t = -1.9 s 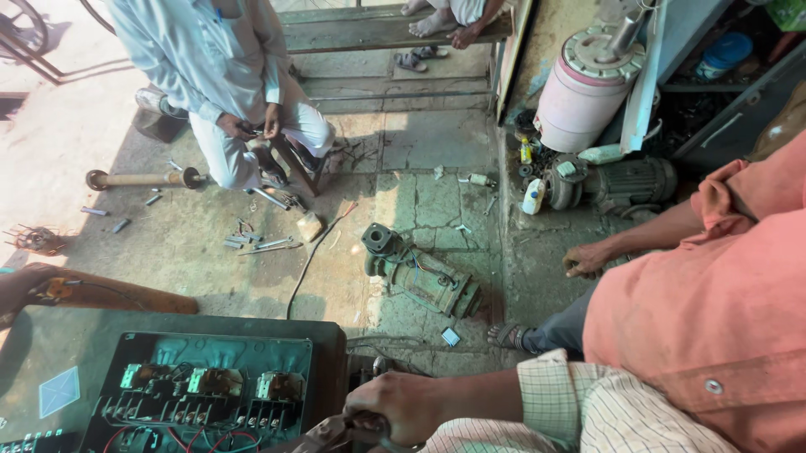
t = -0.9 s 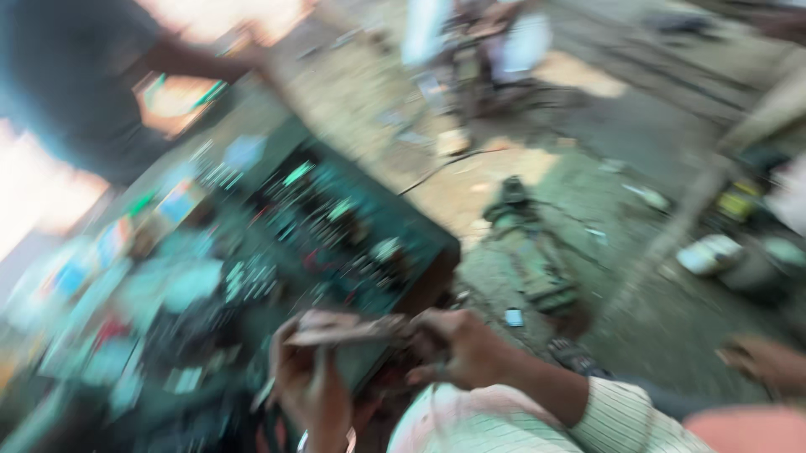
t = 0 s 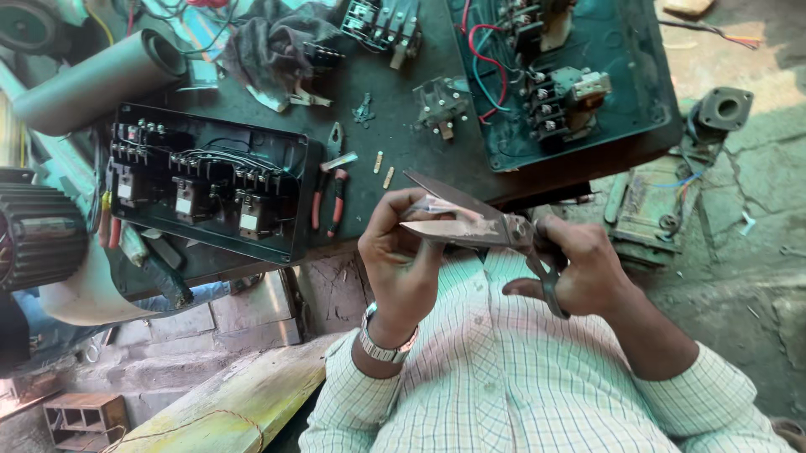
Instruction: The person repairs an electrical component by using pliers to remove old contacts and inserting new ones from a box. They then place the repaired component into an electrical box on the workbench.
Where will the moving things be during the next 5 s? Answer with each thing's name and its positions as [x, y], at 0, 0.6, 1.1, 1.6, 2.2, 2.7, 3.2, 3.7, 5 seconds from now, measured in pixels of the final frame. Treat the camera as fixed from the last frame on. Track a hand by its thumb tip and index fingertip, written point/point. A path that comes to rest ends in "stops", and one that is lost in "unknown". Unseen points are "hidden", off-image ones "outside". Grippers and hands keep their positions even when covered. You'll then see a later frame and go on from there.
large metal scissors: [506, 230] [525, 233] [502, 215] [463, 212] [443, 199] [447, 188] [430, 154] [397, 117] [378, 111]
red and blue striped packet: [438, 211] [471, 214] [458, 199] [427, 208] [413, 192] [392, 185] [373, 185] [339, 177] [362, 147]
left hand: [445, 219]/[433, 196] [456, 219]/[456, 199] [451, 207]/[453, 192] [411, 197]/[422, 192] [403, 184]/[409, 185] [383, 174]/[389, 165] [376, 180]/[379, 157] [338, 173]/[350, 142] [353, 156]/[355, 125]
right hand: [504, 295]/[542, 253] [515, 272]/[549, 243] [494, 264]/[522, 230] [463, 249]/[491, 236] [440, 248]/[471, 217] [449, 230]/[473, 227] [444, 202]/[462, 188] [410, 178]/[416, 159] [362, 158]/[376, 113]

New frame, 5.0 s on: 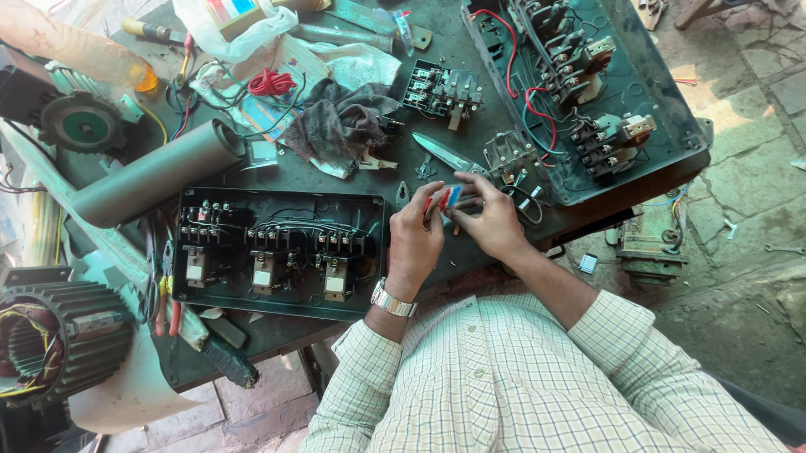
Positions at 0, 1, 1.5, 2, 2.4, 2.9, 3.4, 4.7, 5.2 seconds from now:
red and blue striped packet: [445, 199] [407, 194] [404, 199] [414, 200] [409, 207] [413, 211] [410, 215] [439, 209] [447, 199]
small clear plastic pouch: hidden [456, 191] [465, 198] [462, 202] [461, 202] [473, 188] [439, 180] [401, 138] [401, 138]
left hand: [438, 207]/[441, 181] [404, 197]/[398, 171] [403, 201]/[395, 174] [410, 203]/[410, 179] [406, 207]/[404, 183] [415, 216]/[406, 192] [418, 221]/[404, 197] [448, 211]/[434, 186] [459, 199]/[452, 178]
right hand: [444, 209]/[451, 169] [465, 202]/[464, 192] [470, 193]/[469, 179] [465, 206]/[460, 196] [469, 210]/[466, 197] [481, 199]/[479, 191] [456, 196]/[449, 177] [450, 211]/[448, 202] [463, 197]/[457, 189]

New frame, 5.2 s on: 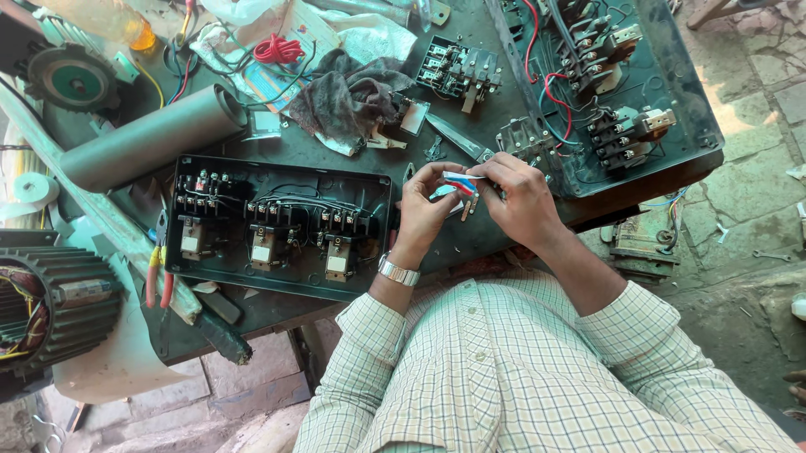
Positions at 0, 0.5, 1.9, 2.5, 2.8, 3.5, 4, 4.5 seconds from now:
red and blue striped packet: [458, 184] [441, 166] [452, 178] [452, 172] [419, 154] [367, 170] [264, 250] [214, 368]
left hand: [470, 185]/[465, 162] [433, 166]/[433, 157] [443, 198]/[446, 190] [444, 194]/[444, 187] [415, 180]/[411, 178] [371, 202]/[372, 192] [279, 272]/[274, 272] [222, 372]/[210, 379]
right hand: [476, 182]/[470, 173] [467, 187]/[467, 163] [452, 191]/[443, 183] [442, 193]/[439, 181] [455, 189]/[451, 180] [433, 209]/[432, 199] [462, 215]/[458, 208] [474, 207]/[473, 204]

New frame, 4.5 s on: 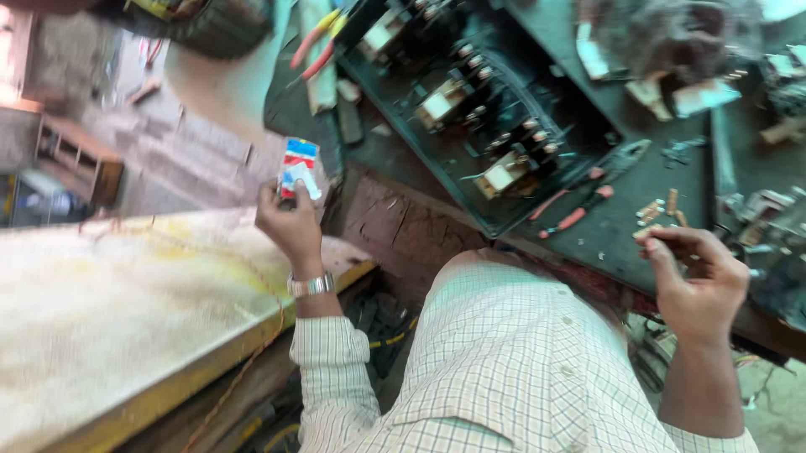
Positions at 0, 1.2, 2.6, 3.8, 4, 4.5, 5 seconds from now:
grey contact carrier block: [768, 216] [768, 216] [735, 215] [691, 216] [661, 194] [659, 238] [655, 256]
left hand: [304, 178]/[291, 175] [446, 162]/[428, 145] [715, 268]/[765, 195] [739, 247]/[781, 189] [720, 230]/[726, 150] [714, 292]/[742, 205] [700, 301]/[713, 273]
right hand: [656, 240]/[657, 236] outside [735, 235]/[784, 195] [758, 260]/[719, 230] [751, 254]/[723, 225] [729, 273]/[716, 265] [714, 289]/[704, 276]

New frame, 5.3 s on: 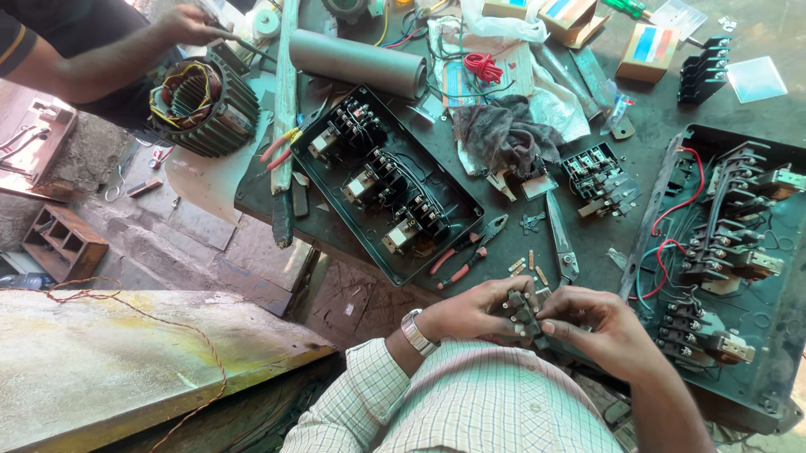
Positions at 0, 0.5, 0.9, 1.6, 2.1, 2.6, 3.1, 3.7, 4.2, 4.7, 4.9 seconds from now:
grey contact carrier block: [523, 315] [522, 319] [529, 317] [554, 328] [532, 317] [523, 311] [496, 318] [491, 339] [494, 346] [498, 341] [502, 343]
left hand: [522, 333]/[528, 314] [529, 336]/[526, 317] [531, 332]/[535, 316] [560, 348]/[567, 331] [524, 327]/[544, 299] [515, 312]/[537, 290] [493, 317]/[500, 302] [490, 334]/[498, 321] [493, 338]/[504, 324] [490, 331]/[501, 320] [497, 333]/[506, 322]
right hand: [547, 331]/[543, 324] [544, 334]/[541, 325] [546, 331]/[550, 324] [619, 316]/[623, 304] [593, 291]/[598, 284] [542, 315]/[541, 306] [516, 319]/[513, 313] [510, 340]/[516, 335] [510, 347]/[512, 346] [516, 343]/[524, 340] [521, 346]/[529, 342]

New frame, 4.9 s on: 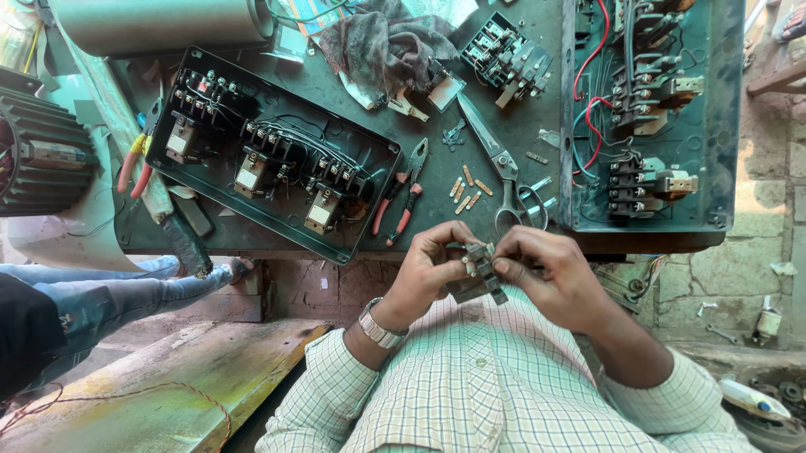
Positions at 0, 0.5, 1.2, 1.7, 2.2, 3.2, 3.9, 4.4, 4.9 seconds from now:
grey contact carrier block: [477, 273] [482, 269] [475, 252] [472, 267] [475, 268] [439, 242] [445, 241] [468, 248] [466, 257]
copper contact strip: hidden hidden hidden hidden hidden [469, 171] [469, 171] [473, 218] [476, 226]
left hand: [468, 265]/[473, 250] [480, 260]/[485, 244] [466, 239]/[477, 229] [469, 254]/[468, 249] [470, 248]/[477, 243] [417, 224]/[434, 211] [433, 228]/[441, 210] [448, 228]/[462, 213] [449, 235]/[464, 228]
right hand: [496, 268]/[503, 261] [504, 258]/[508, 250] [507, 218]/[501, 213] [486, 245]/[484, 240] [495, 253]/[496, 241] [474, 212]/[472, 197] [474, 193]/[473, 186] [490, 226]/[484, 216] [495, 233]/[492, 222]

